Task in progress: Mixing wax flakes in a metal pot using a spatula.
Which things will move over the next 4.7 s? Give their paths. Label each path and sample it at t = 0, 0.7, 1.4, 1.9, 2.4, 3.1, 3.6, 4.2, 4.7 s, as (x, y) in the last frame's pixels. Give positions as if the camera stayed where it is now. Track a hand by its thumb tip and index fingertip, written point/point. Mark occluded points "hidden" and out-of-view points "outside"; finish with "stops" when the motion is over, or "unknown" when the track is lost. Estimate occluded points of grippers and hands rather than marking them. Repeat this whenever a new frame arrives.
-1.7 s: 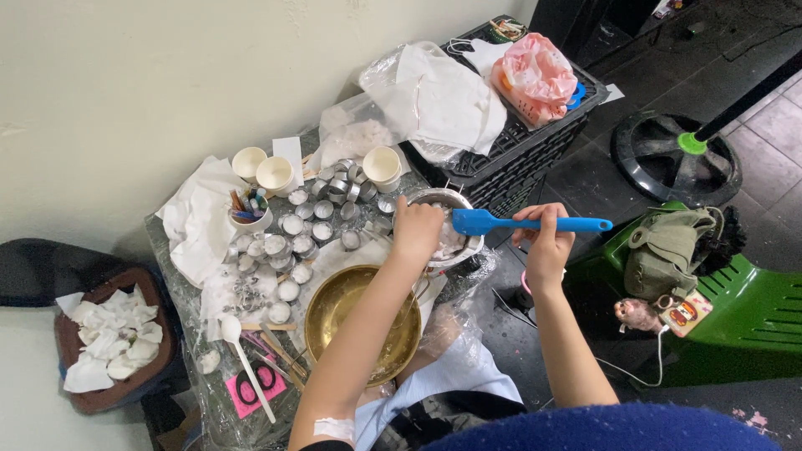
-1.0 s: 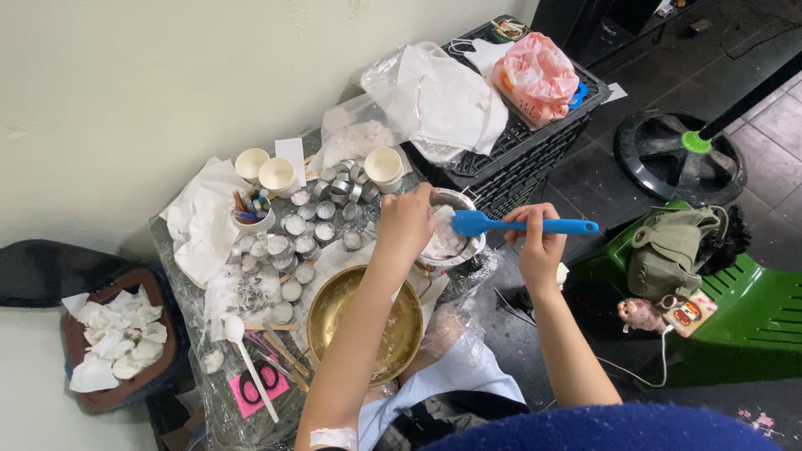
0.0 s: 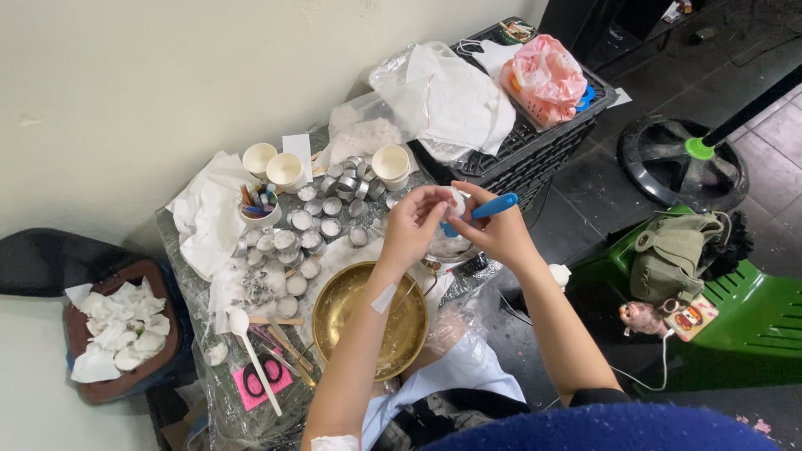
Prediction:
blue silicone spatula: (481, 212) (474, 218) (487, 226) (485, 226) (486, 225) (485, 228) (483, 230) (508, 234) (527, 230)
white wax chunk: (455, 202) (456, 204) (456, 204) (457, 208) (455, 203) (448, 208) (444, 206) (438, 206) (446, 206)
left hand: (443, 205)/(447, 195) (448, 206)/(449, 195) (453, 209)/(451, 190) (452, 211)/(447, 211) (446, 206)/(443, 200) (453, 213)/(450, 199) (445, 207)/(442, 200) (439, 213)/(438, 188) (449, 213)/(444, 197)
right hand: (450, 221)/(453, 185) (453, 213)/(450, 206) (460, 213)/(462, 204) (457, 213)/(472, 216) (456, 212)/(469, 213) (448, 220)/(463, 217) (449, 223)/(457, 208) (510, 216)/(496, 216) (541, 212)/(523, 214)

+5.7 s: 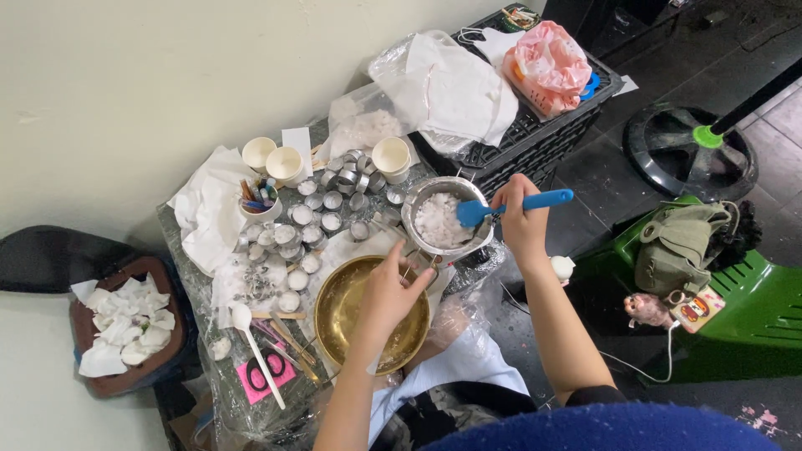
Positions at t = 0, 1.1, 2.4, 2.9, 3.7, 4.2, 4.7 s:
blue silicone spatula: (515, 205) (476, 206) (480, 203) (497, 198) (505, 183) (484, 200) (513, 190)
right hand: (512, 178)/(498, 201) (467, 181)/(467, 204) (465, 186)/(469, 204) (479, 173)/(484, 192) (507, 159)/(496, 176) (477, 179)/(481, 196) (519, 164)/(511, 188)

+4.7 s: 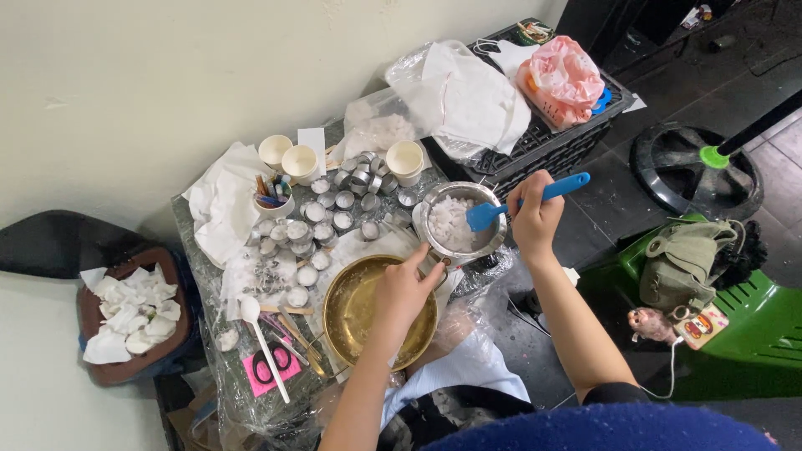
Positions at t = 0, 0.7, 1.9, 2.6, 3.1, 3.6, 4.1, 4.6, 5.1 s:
blue silicone spatula: (528, 199) (497, 227) (490, 207) (506, 196) (507, 198) (533, 231) (522, 217) (499, 211) (493, 207)
right hand: (536, 174)/(525, 198) (498, 209)/(492, 227) (489, 185)/(485, 211) (511, 177)/(500, 196) (507, 177)/(501, 196) (549, 234)/(535, 232) (535, 197)/(520, 218) (500, 190)/(494, 215) (489, 187)/(483, 206)

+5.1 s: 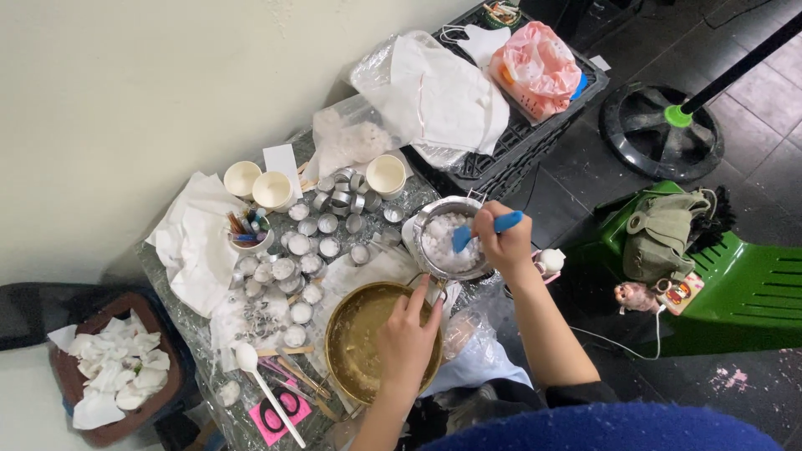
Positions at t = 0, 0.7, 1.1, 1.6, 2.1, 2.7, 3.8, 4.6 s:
blue silicone spatula: (487, 228) (475, 225) (487, 229) (487, 223) (467, 232) (469, 238) (486, 238) (493, 219)
right hand: (482, 209)/(477, 226) (466, 208)/(469, 224) (477, 211)/(476, 230) (490, 203)/(479, 223) (458, 217)/(461, 233) (461, 225)/(461, 241) (479, 221)/(477, 239) (488, 202)/(486, 222)

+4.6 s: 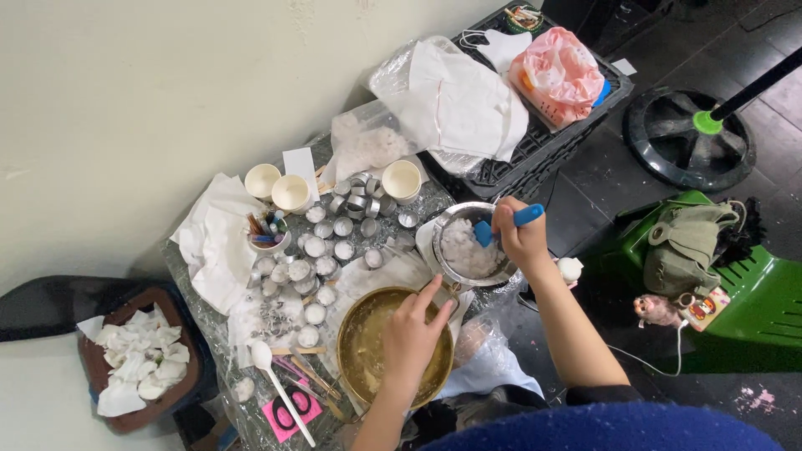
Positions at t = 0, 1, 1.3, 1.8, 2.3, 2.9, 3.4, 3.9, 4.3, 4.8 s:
blue silicone spatula: (508, 223) (502, 225) (498, 228) (522, 229) (498, 234) (525, 236) (518, 231) (575, 244) (584, 255) (570, 250)
left hand: (452, 303)/(438, 278) (452, 304)/(439, 278) (452, 304)/(439, 278) (444, 302)/(430, 277) (446, 303)/(432, 277) (446, 305)/(432, 279) (446, 304)/(433, 278) (459, 284)/(447, 257) (486, 258)/(485, 249) (459, 240)/(455, 230)
right hand: (502, 205)/(500, 226) (493, 204)/(496, 228) (488, 209)/(493, 229) (522, 208)/(512, 229) (493, 218)/(492, 236) (522, 214)/(514, 238) (511, 210)/(511, 232) (596, 232)/(572, 241) (608, 248)/(583, 252) (588, 239)/(568, 246)

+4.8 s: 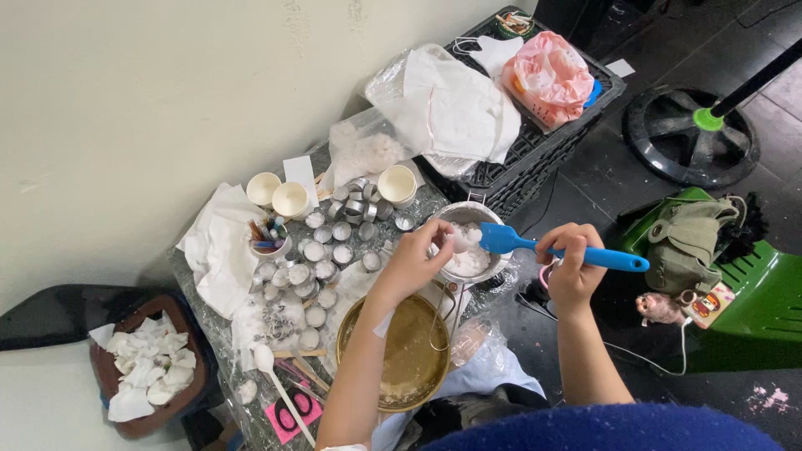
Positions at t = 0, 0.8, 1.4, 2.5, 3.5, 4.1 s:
blue silicone spatula: (561, 251) (504, 248) (505, 258) (502, 257) stops
left hand: (452, 244)/(449, 234) (457, 239)/(461, 231) (458, 227)/(454, 230) (452, 223)/(449, 241) (456, 231)/(454, 248) (461, 235)/(459, 233)
right hand: (579, 239)/(560, 247) (476, 249)/(481, 240) (475, 249)/(490, 252) (474, 247)/(487, 249) (470, 241)/(477, 240) (467, 242)/(471, 239)

